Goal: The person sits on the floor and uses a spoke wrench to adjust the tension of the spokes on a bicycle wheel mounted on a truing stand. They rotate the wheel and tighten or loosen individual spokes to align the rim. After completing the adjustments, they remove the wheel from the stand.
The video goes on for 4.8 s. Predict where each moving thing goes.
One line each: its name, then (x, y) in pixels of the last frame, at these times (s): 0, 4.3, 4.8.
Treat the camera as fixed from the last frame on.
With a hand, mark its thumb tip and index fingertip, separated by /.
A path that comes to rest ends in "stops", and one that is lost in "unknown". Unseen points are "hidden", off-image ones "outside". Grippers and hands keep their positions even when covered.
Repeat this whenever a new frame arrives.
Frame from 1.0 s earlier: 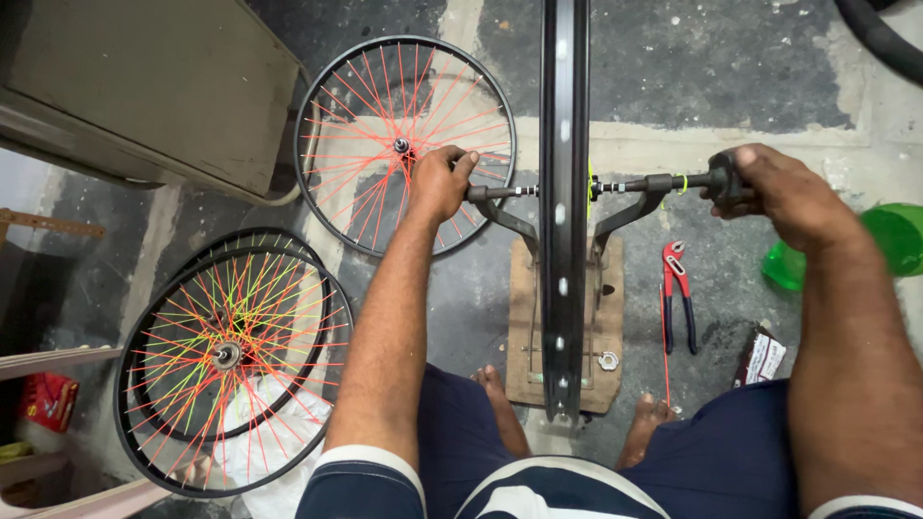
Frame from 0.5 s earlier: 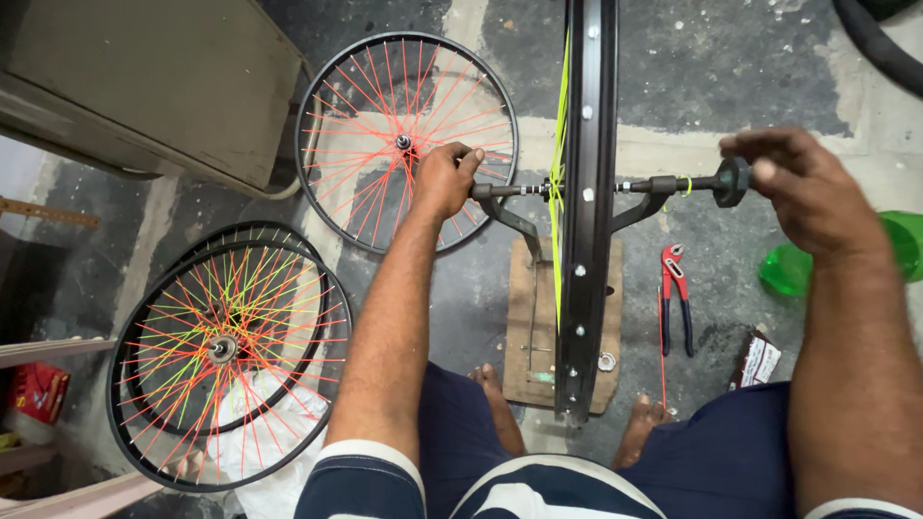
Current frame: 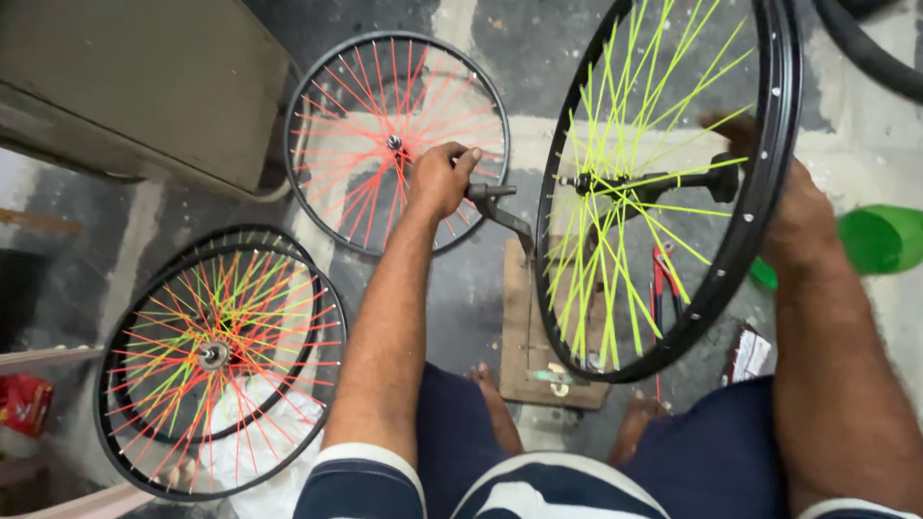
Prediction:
bicycle wheel with neon yellow spokes: (649, 185) outside outside
left hand: (474, 154)/(465, 162) (415, 372)/(426, 367) (425, 376)/(432, 370)

